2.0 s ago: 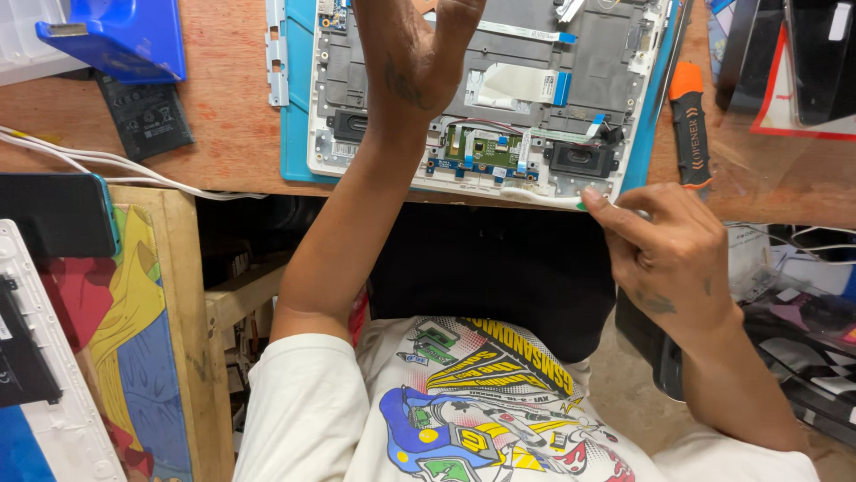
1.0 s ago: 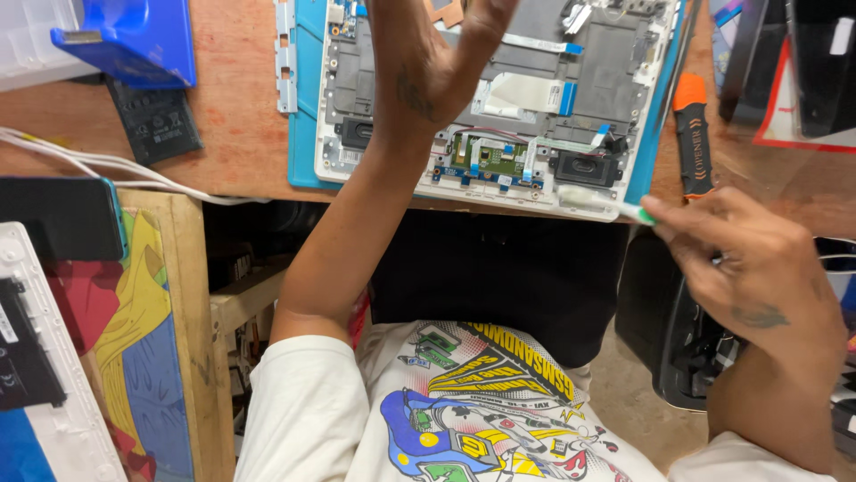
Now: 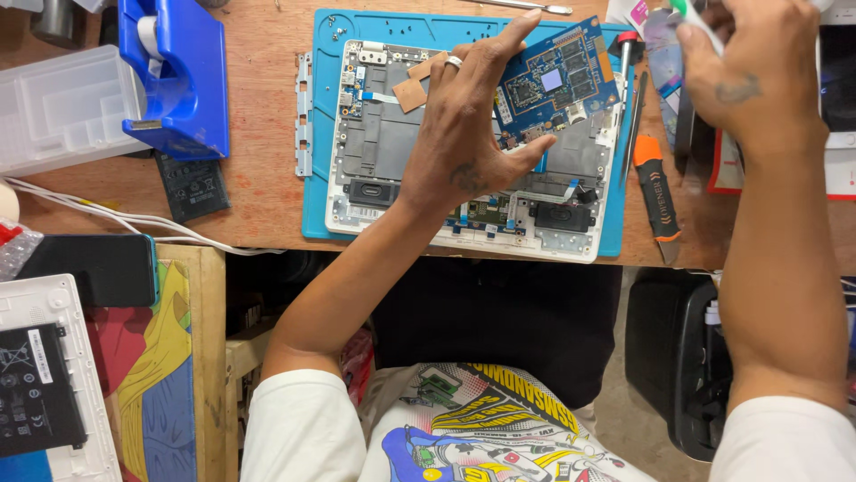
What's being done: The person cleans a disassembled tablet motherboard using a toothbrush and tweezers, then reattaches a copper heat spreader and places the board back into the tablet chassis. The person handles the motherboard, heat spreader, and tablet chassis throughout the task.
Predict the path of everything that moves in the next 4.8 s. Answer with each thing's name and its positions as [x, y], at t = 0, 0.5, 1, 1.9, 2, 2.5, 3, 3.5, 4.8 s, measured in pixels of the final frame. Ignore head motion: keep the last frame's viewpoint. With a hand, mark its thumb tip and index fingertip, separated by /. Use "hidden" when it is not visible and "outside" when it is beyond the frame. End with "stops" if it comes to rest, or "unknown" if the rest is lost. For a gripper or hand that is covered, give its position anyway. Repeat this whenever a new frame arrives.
white and green toothbrush: [683, 8] outside hidden hidden hidden hidden hidden hidden hidden
blue tablet motherboard: [555, 80] [558, 94] [589, 81] outside outside [674, 17] [735, 30] [728, 24] [721, 26]
left hand: [549, 142]/[529, 18] [548, 153]/[545, 32] [576, 158]/[581, 27] outside outside [578, 4]/outside [592, 20]/[597, 8] [584, 102]/[581, 81] [571, 6]/[568, 7]
right hand: [697, 42]/[700, 20] [672, 28]/[680, 5] unknown

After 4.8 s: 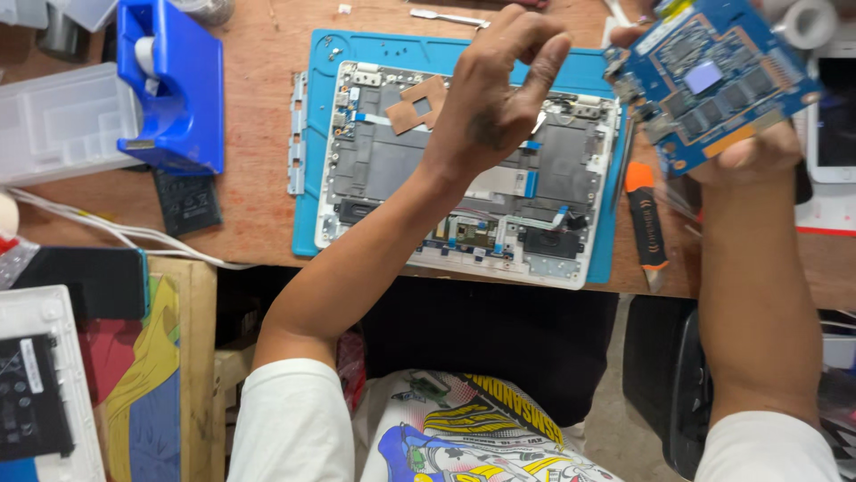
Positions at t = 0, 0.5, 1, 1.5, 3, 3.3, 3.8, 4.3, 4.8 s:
blue tablet motherboard: [709, 82] [716, 95] [650, 58] [259, 98] [525, 106] [523, 106] [508, 104] [504, 101] [500, 102]
copper heat spreader: [420, 106] [420, 106] [420, 106] [420, 106] [550, 121] [538, 115] [534, 114] stops
left hand: [562, 47]/[560, 45] [623, 185]/[612, 6] [569, 148]/[553, 6] [291, 157]/[161, 94] [501, 146]/[459, 62] [501, 147]/[463, 74] [498, 148]/[461, 77] stops
right hand: [739, 150]/[700, 11] [813, 142]/[650, 9] [784, 113]/[634, 27] [492, 110]/[483, 67] [582, 95]/[591, 85] [567, 101]/[575, 84] [558, 101]/[568, 83] [559, 100]/[568, 80] [550, 102]/[564, 84]

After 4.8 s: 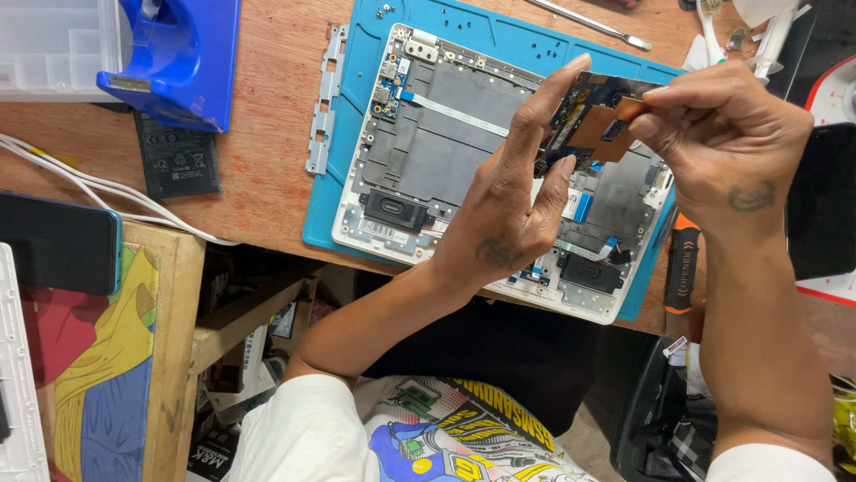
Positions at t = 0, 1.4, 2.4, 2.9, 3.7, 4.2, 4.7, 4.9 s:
blue tablet motherboard: [599, 120] [608, 134] [594, 138] [587, 139] [599, 145] [600, 150] [598, 152] [593, 155]
copper heat spreader: [609, 130] [612, 140] [603, 145] [598, 144] [609, 154] [609, 162] [604, 164] [599, 166]
left hand: [575, 164]/[561, 83] [561, 148]/[555, 96] [564, 146]/[547, 91] [554, 137]/[536, 84] [568, 152]/[560, 107] [568, 164]/[572, 151] [565, 170]/[567, 147] [585, 181]/[567, 146]
right hand: [633, 124]/[655, 107] [642, 136]/[657, 119] [625, 137]/[644, 122] [608, 157]/[634, 125] [618, 150]/[655, 91] [623, 166]/[642, 128] [616, 165]/[637, 136] [606, 169]/[632, 141]

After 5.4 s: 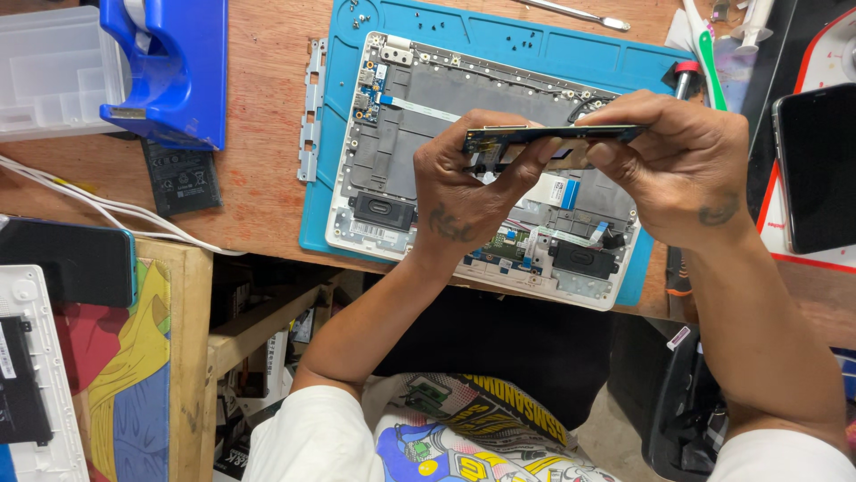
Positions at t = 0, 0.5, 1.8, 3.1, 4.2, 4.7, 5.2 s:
blue tablet motherboard: [552, 143] [552, 144] [545, 146] [539, 140] [533, 140] [542, 150] [546, 156]
copper heat spreader: [560, 154] [557, 154] [551, 152] [548, 145] [542, 146] [549, 157] [553, 165]
left hand: [548, 158]/[539, 135] [548, 151]/[536, 137] [521, 123]/[526, 138] [519, 126]/[521, 137] [527, 128]/[517, 133] [540, 141]/[527, 140] [545, 152]/[532, 145]
right hand: [591, 151]/[591, 128] [586, 145]/[588, 128] [589, 165]/[640, 100] [563, 190]/[600, 124] [563, 194]/[591, 124] [583, 156]/[593, 109] [582, 156]/[582, 139]

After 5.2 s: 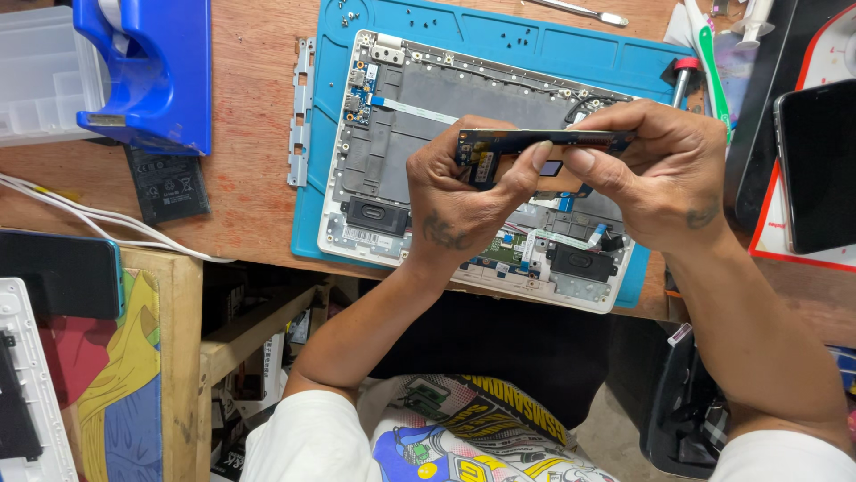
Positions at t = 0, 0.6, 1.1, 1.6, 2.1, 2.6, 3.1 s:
blue tablet motherboard: [543, 158] [554, 160] [547, 170] [545, 172] [547, 168] [561, 150] [544, 134]
copper heat spreader: [550, 167] [559, 171] [552, 180] [552, 182] [553, 178] [568, 152] [555, 135]
left hand: [541, 155]/[529, 147] [553, 157]/[536, 139] [550, 159]/[523, 159] [552, 159]/[518, 162] [546, 157]/[524, 156] [520, 146]/[538, 133] [514, 132]/[529, 125]
right hand: [580, 159]/[580, 140] [586, 155]/[588, 140] [583, 165]/[584, 152] [578, 166]/[582, 153] [583, 161]/[582, 150] [607, 130]/[596, 113] [580, 159]/[583, 85]

